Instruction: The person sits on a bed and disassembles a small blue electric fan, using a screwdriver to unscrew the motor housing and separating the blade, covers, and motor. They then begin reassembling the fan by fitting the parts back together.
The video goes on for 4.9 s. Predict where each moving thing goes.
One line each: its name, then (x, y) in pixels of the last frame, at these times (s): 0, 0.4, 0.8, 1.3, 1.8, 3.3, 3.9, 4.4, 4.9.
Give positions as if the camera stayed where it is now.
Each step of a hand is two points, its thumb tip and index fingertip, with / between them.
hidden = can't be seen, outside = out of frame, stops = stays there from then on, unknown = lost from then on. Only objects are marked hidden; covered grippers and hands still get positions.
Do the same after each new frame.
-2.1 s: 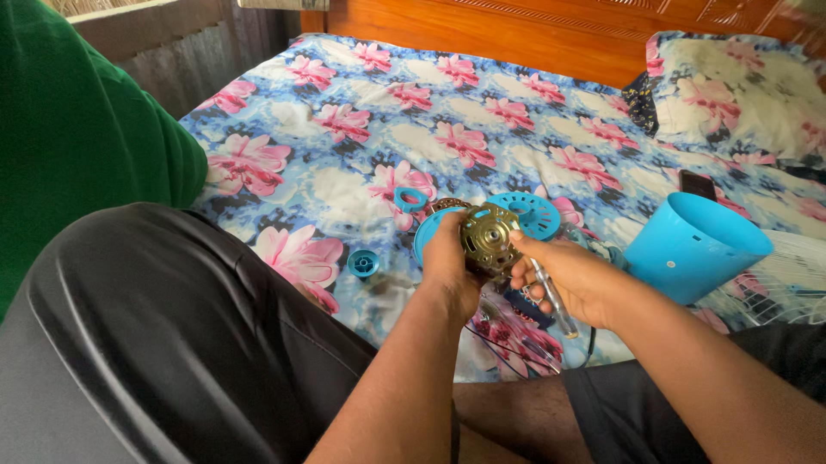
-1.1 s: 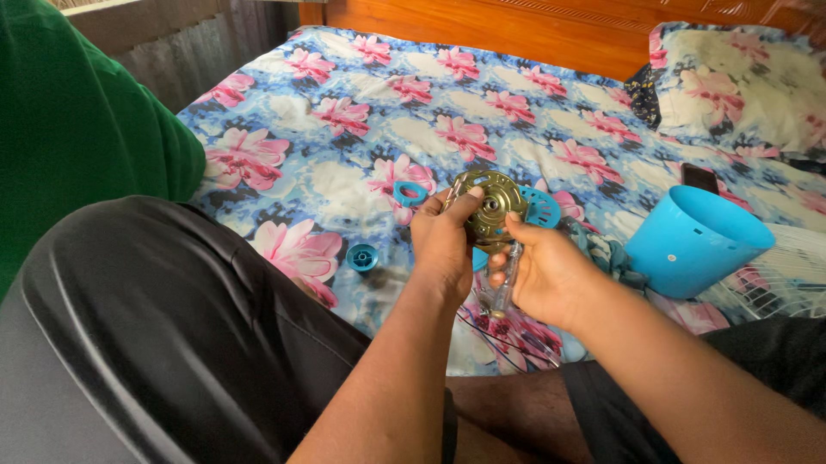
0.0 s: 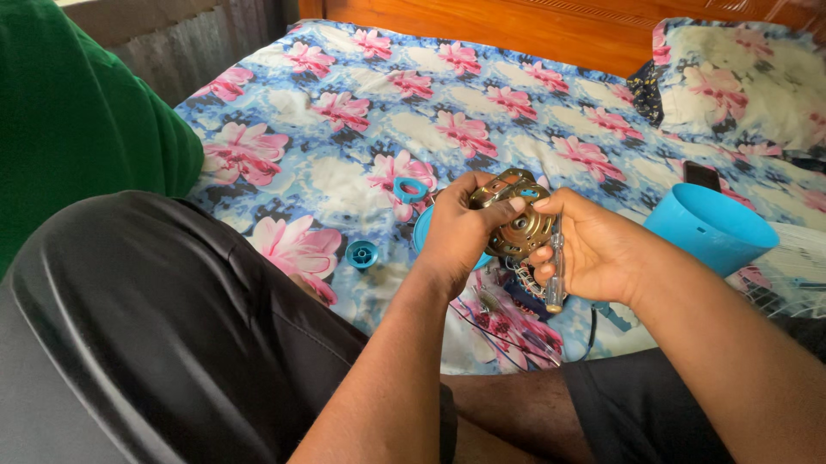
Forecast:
brass motor end cover: (515, 215) (517, 216) (519, 218) (522, 220) (521, 219) (503, 252) (490, 268) (487, 271) (499, 252)
left hand: (519, 204)/(509, 191) (523, 206)/(513, 194) (525, 209)/(516, 196) (527, 215)/(522, 198) (525, 212)/(523, 194) (521, 198)/(514, 226) (518, 219)/(504, 240) (516, 222)/(508, 239) (508, 179)/(510, 217)
right hand: (535, 205)/(524, 214) (539, 209)/(524, 215) (539, 214)/(526, 220) (543, 216)/(529, 221) (542, 217)/(529, 220) (531, 237)/(538, 234) (518, 254)/(525, 251) (513, 258)/(518, 255) (530, 231)/(535, 237)

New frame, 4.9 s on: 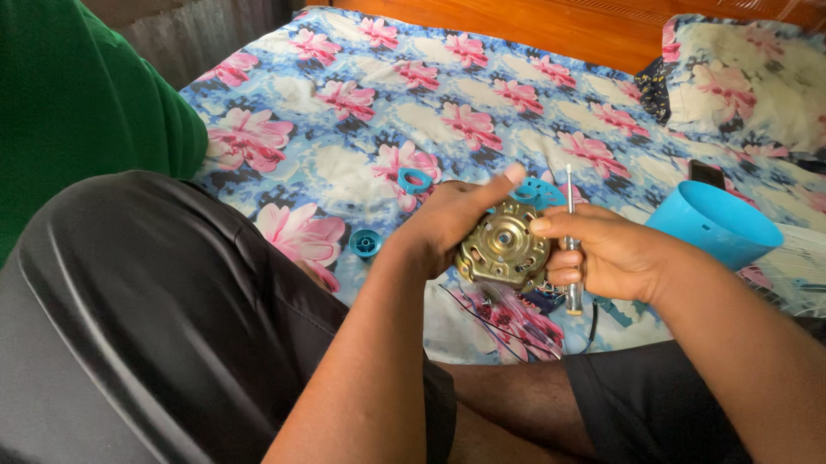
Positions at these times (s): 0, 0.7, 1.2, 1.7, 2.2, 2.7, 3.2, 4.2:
brass motor end cover: (505, 245) (471, 262) (459, 285) (468, 289) (465, 289) (462, 291) (458, 291) (505, 198)
clear-handled screwdriver: (572, 242) (520, 274) (505, 272) (517, 221) (509, 196) (497, 193) (509, 257) (567, 188)
left hand: (518, 171)/(516, 210) (483, 228)/(459, 250) (457, 314)/(429, 270) (469, 338)/(439, 316) (461, 337)/(437, 322) (457, 334)/(438, 321) (448, 330)/(435, 319) (495, 172)/(489, 170)
right hand: (537, 224)/(541, 231) (486, 238)/(490, 255) (465, 255)/(470, 266) (524, 183)/(531, 209) (510, 163)/(516, 192) (497, 158)/(494, 197) (475, 243)/(475, 256) (532, 157)/(522, 179)

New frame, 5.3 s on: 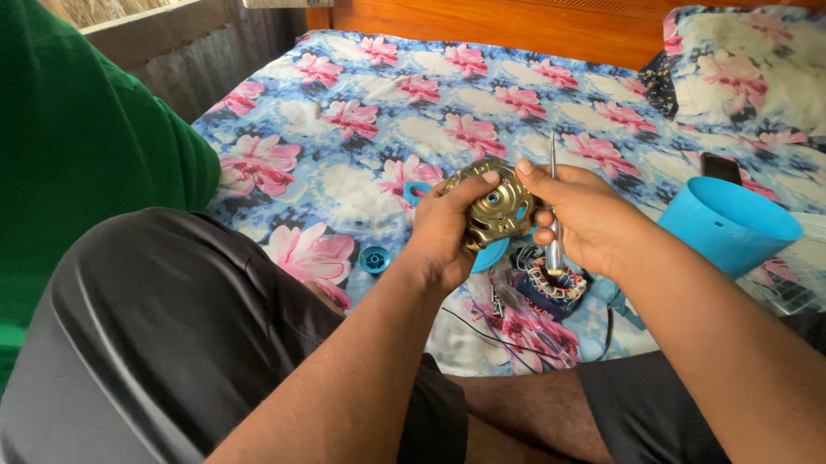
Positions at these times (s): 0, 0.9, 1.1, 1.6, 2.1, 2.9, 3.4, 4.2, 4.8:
brass motor end cover: (492, 202) (535, 192) (532, 194) (541, 188) (540, 188) (536, 157) (570, 175) (573, 205) (582, 185)
clear-handled screwdriver: (554, 209) (601, 100) (626, 66) (670, 24) (664, 46) (587, 189) (621, 199) (596, 130) (683, 135)
left hand: (490, 177)/(498, 174) (524, 150)/(531, 160) (518, 158)/(523, 163) (529, 147)/(538, 155) (526, 148)/(535, 158) (481, 116)/(518, 131) (528, 134)/(564, 155) (563, 187)/(581, 175) (590, 174)/(591, 162)
right hand: (522, 166)/(523, 185) outside/(642, 77) outside/(709, 11) outside/(724, 41) outside/(726, 54) (576, 118)/(556, 148) (606, 115)/(584, 139) (571, 118)/(556, 150) (804, 11)/(793, 84)

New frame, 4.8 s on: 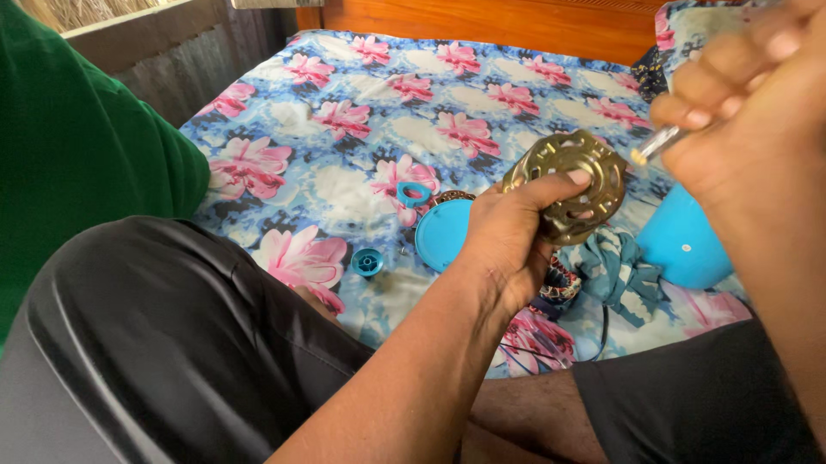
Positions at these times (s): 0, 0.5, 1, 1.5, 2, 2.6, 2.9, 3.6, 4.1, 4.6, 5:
brass motor end cover: (572, 187) (570, 194) (571, 184) (555, 188) (551, 160) (516, 169) (508, 175) (512, 184) (495, 169) (494, 154) (425, 131)
clear-handled screwdriver: (671, 134) (628, 139) (631, 134) (663, 104) (619, 175) (575, 162) (610, 139) (559, 168) (619, 174) (587, 196) (492, 307)
left hand: (579, 176)/(580, 163) (580, 184)/(579, 169) (580, 169)/(579, 156) (558, 172)/(561, 162) (491, 132)/(550, 131) (455, 140)/(514, 162) (446, 145)/(511, 144) (459, 148)/(525, 157) (491, 172)/(499, 171) (487, 157)/(488, 145) (424, 134)/(423, 128)
right hand: (788, 8)/(779, 81) outside/(734, 73) outside/(746, 69) (725, 16)/(705, 98) (592, 124)/(581, 146) (526, 197)/(528, 174) (555, 165)/(549, 156) (509, 208)/(526, 186) (579, 147)/(573, 146) (548, 180)/(541, 178) (489, 309)/(479, 288)

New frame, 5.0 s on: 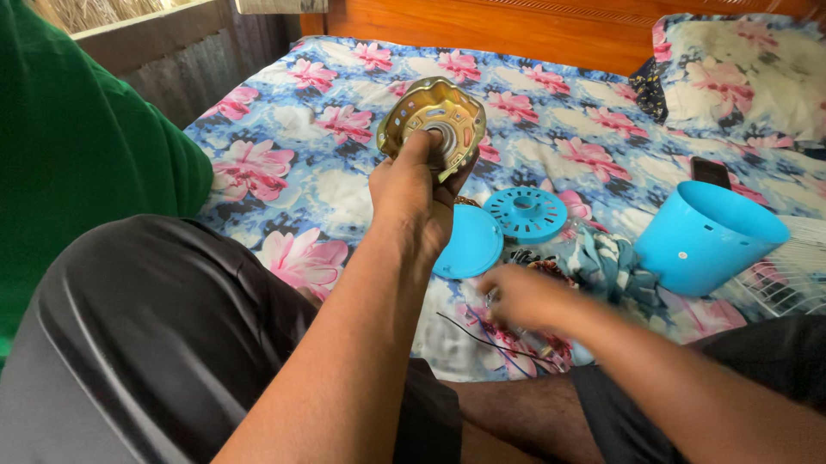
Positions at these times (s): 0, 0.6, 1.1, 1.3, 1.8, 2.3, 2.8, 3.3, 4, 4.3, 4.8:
brass motor end cover: (434, 130) (331, 113) (344, 122) (352, 127) (392, 156) (403, 157) (423, 170) (456, 179) (472, 188) (479, 196) (478, 193)
clear-handled screwdriver: (496, 307) (474, 341) stops
solid blue round lid: (462, 241) (462, 241) (462, 241) (456, 239) (357, 238) stops
blue rotor with steel shaft: hidden hidden hidden hidden (484, 234) (526, 212) (537, 198) (539, 196) (514, 217) stops
left hand: (432, 133)/(431, 128) (328, 112)/(336, 107) (341, 122)/(345, 122) (349, 130)/(354, 127) (339, 151)/(377, 131) (349, 144)/(398, 129) (376, 140)/(414, 145) (440, 139)/(443, 161) (445, 147)/(457, 164) (459, 158)/(462, 174) (470, 164)/(458, 177)
right hand: (492, 309)/(483, 288) (460, 322)/(460, 301) (479, 280)/(478, 257) (485, 271)/(482, 247) (488, 251)/(493, 217) (503, 220)/(513, 215) (519, 191)/(508, 182) (510, 218)/(508, 198) (484, 233)/(505, 216) (484, 230)/(512, 224) (482, 238)/(511, 224)

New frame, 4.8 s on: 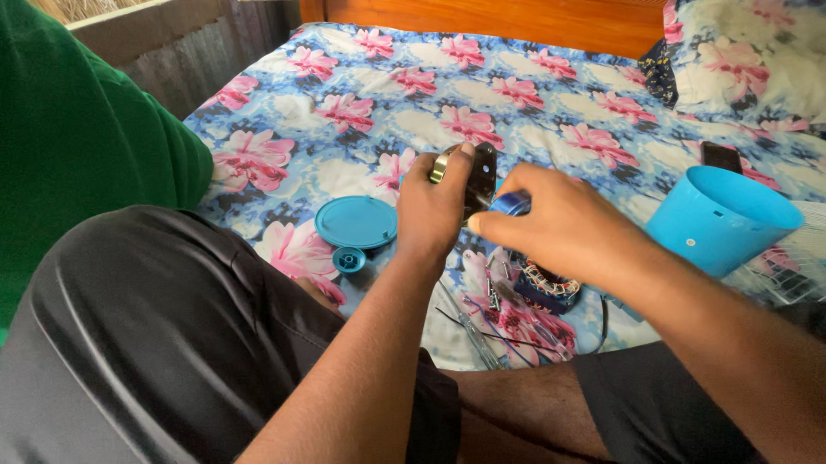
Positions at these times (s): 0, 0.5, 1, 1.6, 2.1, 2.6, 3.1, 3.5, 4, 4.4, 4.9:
brass motor end cover: (474, 180) (476, 181) (479, 178) (475, 180) (422, 121) (467, 91) (463, 99) (461, 100) (439, 148) (455, 150) (517, 168)
blue rotor with steel shaft: (510, 205) (524, 198) (543, 195) (534, 203) (581, 214) (570, 235) (566, 239) (568, 219) (565, 137) (555, 150) (530, 164)
left hand: (465, 151)/(454, 165) (462, 147)/(457, 159) (456, 146)/(474, 153) (452, 147)/(467, 158) (448, 121)/(394, 114) (507, 140)/(424, 26) (507, 140)/(393, 27) (502, 138)/(406, 35) (390, 140)/(444, 140) (417, 127)/(452, 127) (489, 145)/(519, 151)
right hand: (477, 225)/(506, 211) (495, 209)/(511, 213) (521, 195)/(526, 205) (508, 201)/(517, 211) (555, 196)/(558, 211) (546, 221)/(562, 239) (541, 224)/(548, 240) (548, 215)/(550, 204) (547, 158)/(561, 121) (530, 173)/(552, 131) (511, 192)/(548, 141)

